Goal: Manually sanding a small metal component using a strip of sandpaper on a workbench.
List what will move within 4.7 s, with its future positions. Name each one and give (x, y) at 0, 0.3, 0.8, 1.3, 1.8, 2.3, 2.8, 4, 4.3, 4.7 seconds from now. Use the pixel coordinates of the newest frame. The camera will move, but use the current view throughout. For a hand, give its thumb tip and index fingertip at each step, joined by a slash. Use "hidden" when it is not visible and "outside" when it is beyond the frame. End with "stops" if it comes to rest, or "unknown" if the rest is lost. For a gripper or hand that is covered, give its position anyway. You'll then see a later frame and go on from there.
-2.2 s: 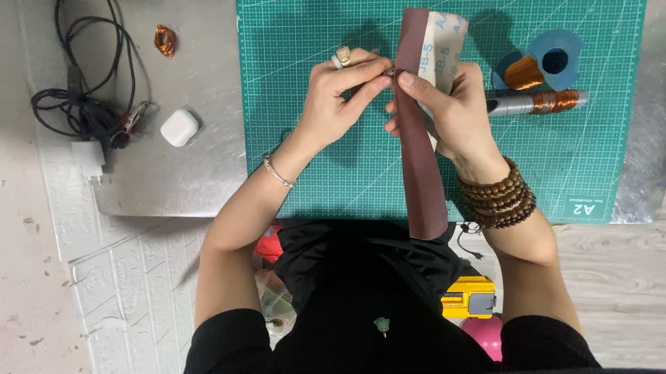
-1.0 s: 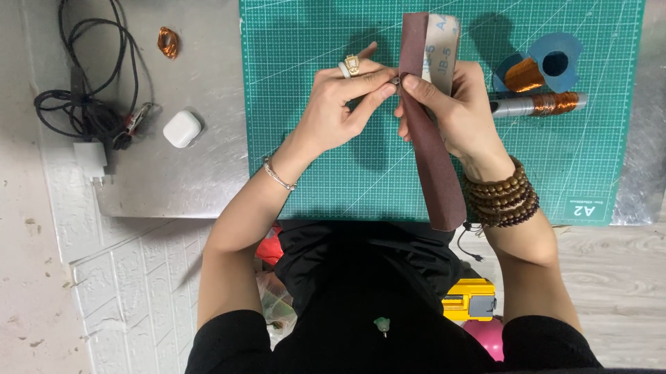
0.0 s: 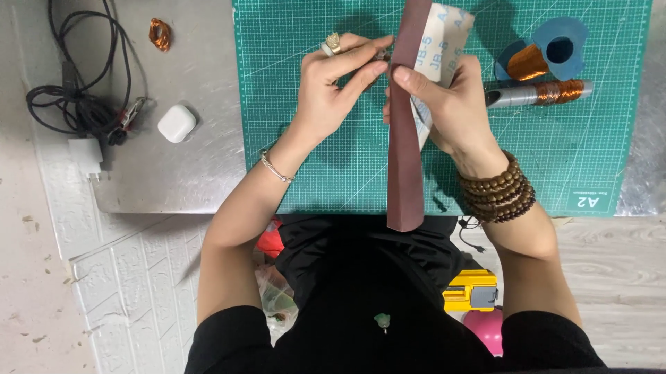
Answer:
small metal component with copper winding: (381, 55) (385, 58) (390, 64) (388, 68) (388, 68) (383, 68) (382, 62) (383, 62) (381, 63) (380, 69)
left hand: (384, 64)/(386, 54) (382, 65)/(393, 48) (386, 70)/(393, 57) (390, 79)/(391, 65) (391, 76)/(388, 69) (389, 71)/(382, 69) (390, 71)/(386, 61) (388, 70)/(383, 58) (387, 71)/(379, 64) (388, 70)/(377, 67)
right hand: (399, 72)/(392, 77) (399, 67)/(388, 75) (402, 63)/(400, 76) (401, 65)/(400, 65) (401, 64)/(394, 77) (396, 68)/(396, 74) (419, 58)/(416, 81) (399, 59)/(402, 68) (401, 58)/(419, 81) (401, 61)/(413, 76)

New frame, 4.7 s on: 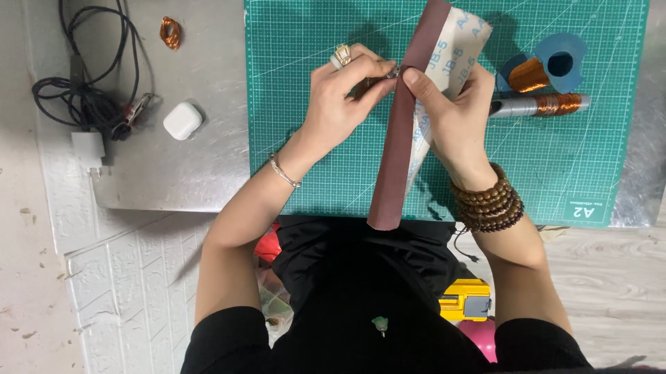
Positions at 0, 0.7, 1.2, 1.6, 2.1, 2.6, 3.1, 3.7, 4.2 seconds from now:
folded maroon sandpaper strip: (410, 110) (404, 111) (402, 116) (403, 117) (414, 109) (426, 93) (431, 79) (430, 76) (419, 91)
left hand: (397, 76)/(386, 73) (397, 77)/(385, 77) (396, 75)/(386, 75) (394, 75)/(386, 72) (395, 78)/(390, 73) (404, 83)/(398, 71) (395, 76)/(389, 64) (397, 75)/(390, 63) (392, 73)/(395, 55)
right hand: (410, 68)/(421, 83) (408, 70)/(417, 86) (403, 76)/(417, 94) (403, 78)/(406, 84) (411, 65)/(420, 80) (433, 54)/(431, 62) (433, 61)/(424, 61) (418, 77)/(420, 76) (408, 71)/(400, 73)

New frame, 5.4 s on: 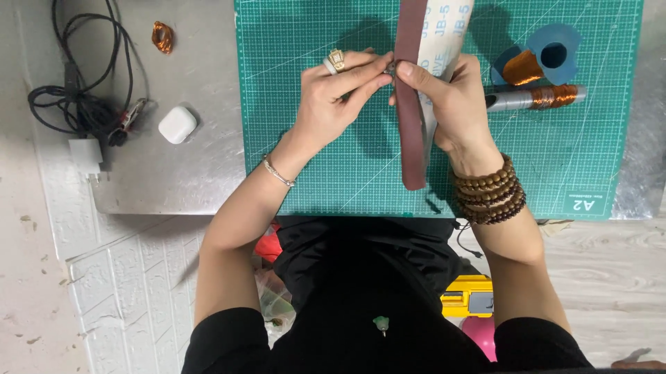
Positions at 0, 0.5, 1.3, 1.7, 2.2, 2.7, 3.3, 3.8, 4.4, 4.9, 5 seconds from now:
folded maroon sandpaper strip: (416, 79) (417, 77) (417, 78) (419, 71) (418, 72) (416, 72) (404, 69) (389, 85) stops
small metal component with copper winding: (388, 70) (390, 74) (374, 69) (373, 65) (365, 62) (361, 52) (359, 67) (389, 48) hidden hidden hidden
left hand: (387, 78)/(389, 60) (390, 83)/(391, 66) (382, 73)/(387, 50) (381, 70)/(384, 52) (366, 57)/(378, 46) (370, 57)/(372, 33) (376, 62)/(378, 62) (379, 75)/(380, 47) (377, 66)/(388, 50) (354, 58)/(376, 54) (356, 60)/(376, 55)
right hand: (400, 65)/(395, 66) (404, 70)/(404, 71) (408, 65)/(409, 65) (411, 59)/(427, 82) (410, 63)/(400, 78) (406, 65)/(399, 79) (410, 56)/(402, 52) (402, 63)/(397, 47) stops

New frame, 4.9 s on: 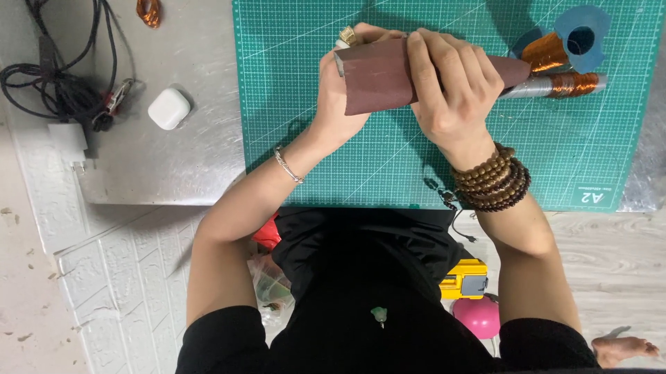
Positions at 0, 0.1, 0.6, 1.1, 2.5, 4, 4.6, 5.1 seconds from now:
folded maroon sandpaper strip: (406, 73) (406, 72) (446, 40) (438, 47) (409, 69) stops
left hand: (368, 43)/(392, 39) (370, 45)/(391, 39) (388, 43)/(399, 25) (386, 42)/(397, 29) (373, 41)/(391, 34) (392, 61)/(398, 34) (395, 62)/(396, 36) (391, 58)/(395, 32)
right hand: (428, 56)/(413, 32) (428, 49)/(414, 32) (459, 23)/(447, 17) (430, 33)/(427, 54) (412, 44)/(413, 29) (422, 48)/(411, 33) (418, 45)/(413, 30) (413, 44)/(412, 30)

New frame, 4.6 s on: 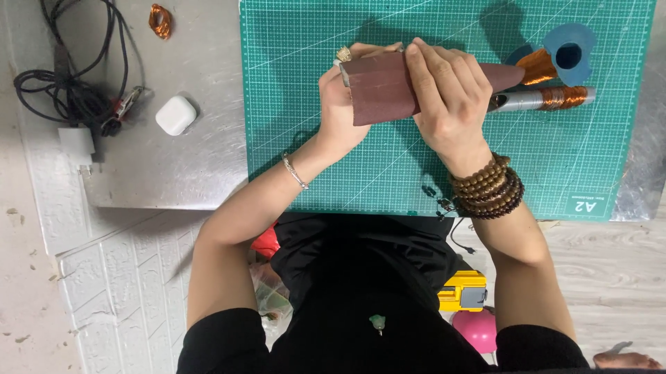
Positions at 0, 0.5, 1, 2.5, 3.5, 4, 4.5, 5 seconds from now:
folded maroon sandpaper strip: (406, 83) (405, 82) (408, 83) (411, 70) (417, 99) (409, 91) stops
small metal component with copper winding: hidden hidden hidden hidden (406, 67) (403, 54) hidden hidden
left hand: (394, 75)/(395, 51) (391, 71)/(394, 47) (391, 71)/(390, 46) (369, 69)/(385, 79) (388, 77)/(401, 62) (360, 56)/(378, 67) (350, 54)/(376, 61) (367, 70)/(388, 59)
right hand: (415, 59)/(410, 46) (410, 59)/(410, 46) (415, 63)/(413, 47) (422, 51)/(413, 38) (430, 68)/(421, 60) (421, 57)/(418, 50) (426, 59)/(420, 45) (400, 51)/(414, 46)

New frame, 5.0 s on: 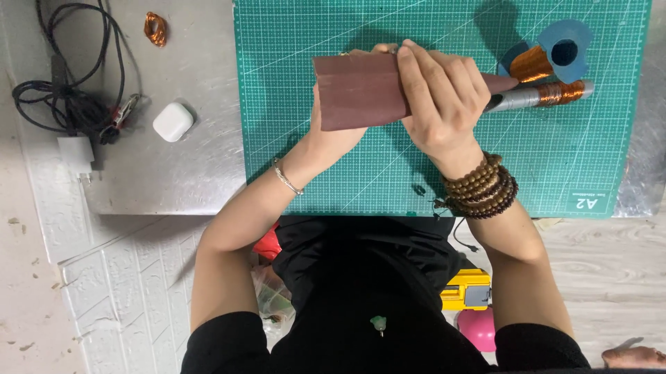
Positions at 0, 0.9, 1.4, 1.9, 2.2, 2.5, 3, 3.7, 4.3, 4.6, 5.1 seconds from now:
folded maroon sandpaper strip: (393, 89) (387, 76) (387, 73) (383, 72) (394, 69) (440, 62) (409, 103) (405, 104) (405, 104) (403, 104) (397, 98)
small metal component with copper winding: hidden hidden hidden hidden hidden (350, 44) (365, 52) (386, 68) (388, 68) (392, 66) hidden
left hand: (357, 72)/(377, 61) (379, 69)/(377, 38) (364, 76)/(369, 78) (366, 74)/(375, 61) (351, 56)/(359, 50) (357, 48)/(362, 27) (363, 66)/(372, 44) (381, 75)/(383, 58) (378, 75)/(382, 58) (352, 65)/(381, 62) (345, 52)/(344, 72)
right hand: (388, 52)/(400, 48) (411, 68)/(402, 45) (415, 66)/(401, 43) (407, 64)/(398, 42) (418, 69)/(407, 41) (441, 44)/(456, 29) (410, 75)/(407, 63) (412, 76)/(408, 66) (415, 76)/(407, 65) (412, 74)/(408, 65) (411, 60)/(404, 55)

